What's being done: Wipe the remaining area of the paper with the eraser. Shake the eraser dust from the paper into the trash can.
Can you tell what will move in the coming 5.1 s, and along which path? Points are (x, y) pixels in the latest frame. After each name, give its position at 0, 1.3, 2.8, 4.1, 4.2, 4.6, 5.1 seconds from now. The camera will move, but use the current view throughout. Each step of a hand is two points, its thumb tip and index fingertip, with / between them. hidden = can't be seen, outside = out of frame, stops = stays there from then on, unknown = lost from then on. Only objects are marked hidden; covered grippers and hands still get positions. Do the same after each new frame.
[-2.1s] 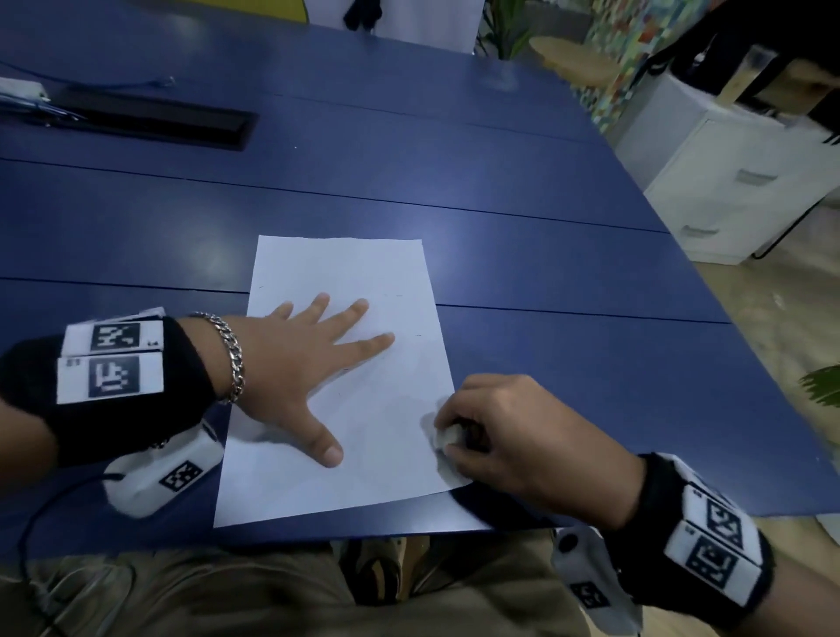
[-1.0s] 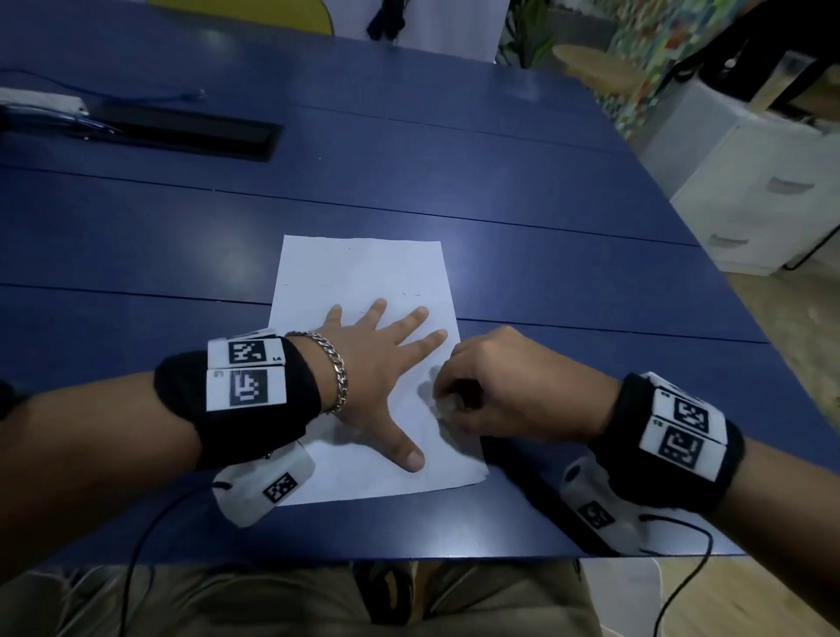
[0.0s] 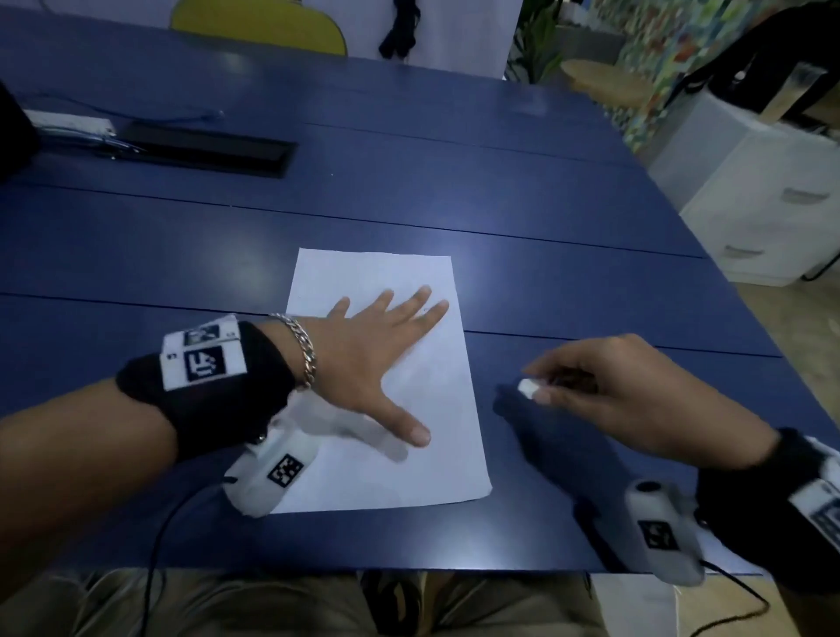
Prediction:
white sheet of paper: (378, 374) (382, 397) outside (596, 591) (606, 597) (606, 598) (601, 592)
small white eraser: (529, 389) (566, 450) stops
left hand: (422, 443)/(444, 304) (359, 286)/(361, 258) outside (570, 581)/(560, 567) (563, 580)/(559, 572) (567, 580)/(550, 562) (554, 572)/(555, 557)
right hand: (528, 394)/(525, 387) (413, 571)/(376, 508) outside (665, 610)/(652, 593) (655, 606)/(635, 578) (624, 635)/(622, 599) (635, 618)/(636, 596)

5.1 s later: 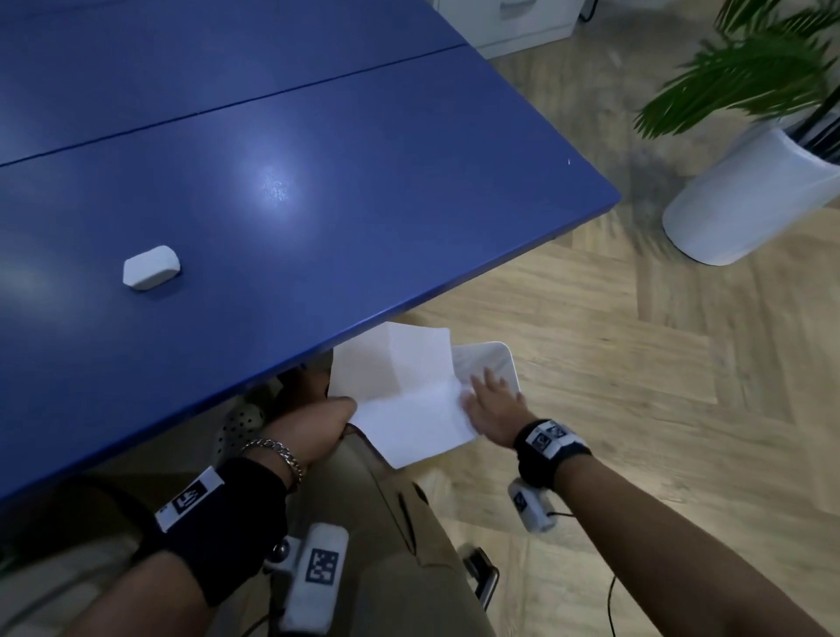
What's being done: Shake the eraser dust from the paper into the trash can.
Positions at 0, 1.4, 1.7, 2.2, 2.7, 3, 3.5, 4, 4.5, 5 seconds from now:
white sheet of paper: (400, 393) (390, 404) (393, 396) (386, 395) (380, 400) (373, 411) (387, 408) (405, 407) (376, 522) outside
left hand: (345, 404)/(347, 389) (331, 377)/(324, 377) (317, 375)/(305, 399) (320, 383)/(315, 402) (318, 384)/(320, 393) (311, 388)/(321, 388) (311, 379)/(309, 385) (313, 401)/(299, 428) (198, 582)/(179, 589) unknown
right hand: (462, 393)/(468, 374) (471, 390)/(457, 391) (461, 397)/(474, 410) (399, 361)/(396, 323) (401, 348)/(402, 315) (455, 392)/(463, 368) (461, 399)/(451, 402) (487, 383)/(480, 395) (524, 420)/(494, 417) outside/(242, 529)

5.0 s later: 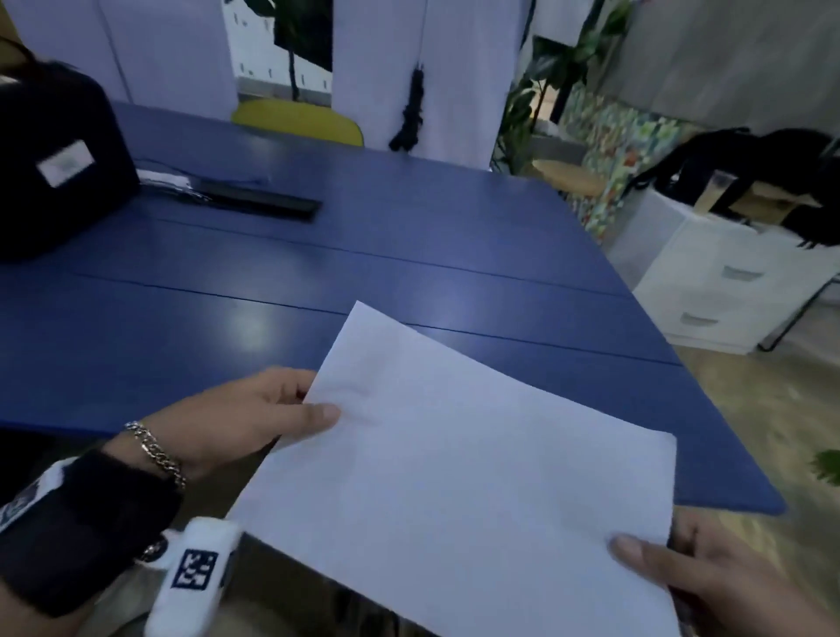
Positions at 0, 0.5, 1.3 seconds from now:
white sheet of paper: (479, 486) (401, 305) (392, 362)
left hand: (341, 419)/(360, 423) (357, 340)/(313, 288) (347, 398)/(347, 355)
right hand: (613, 552)/(580, 536) (445, 379)/(437, 387) (450, 416)/(455, 399)

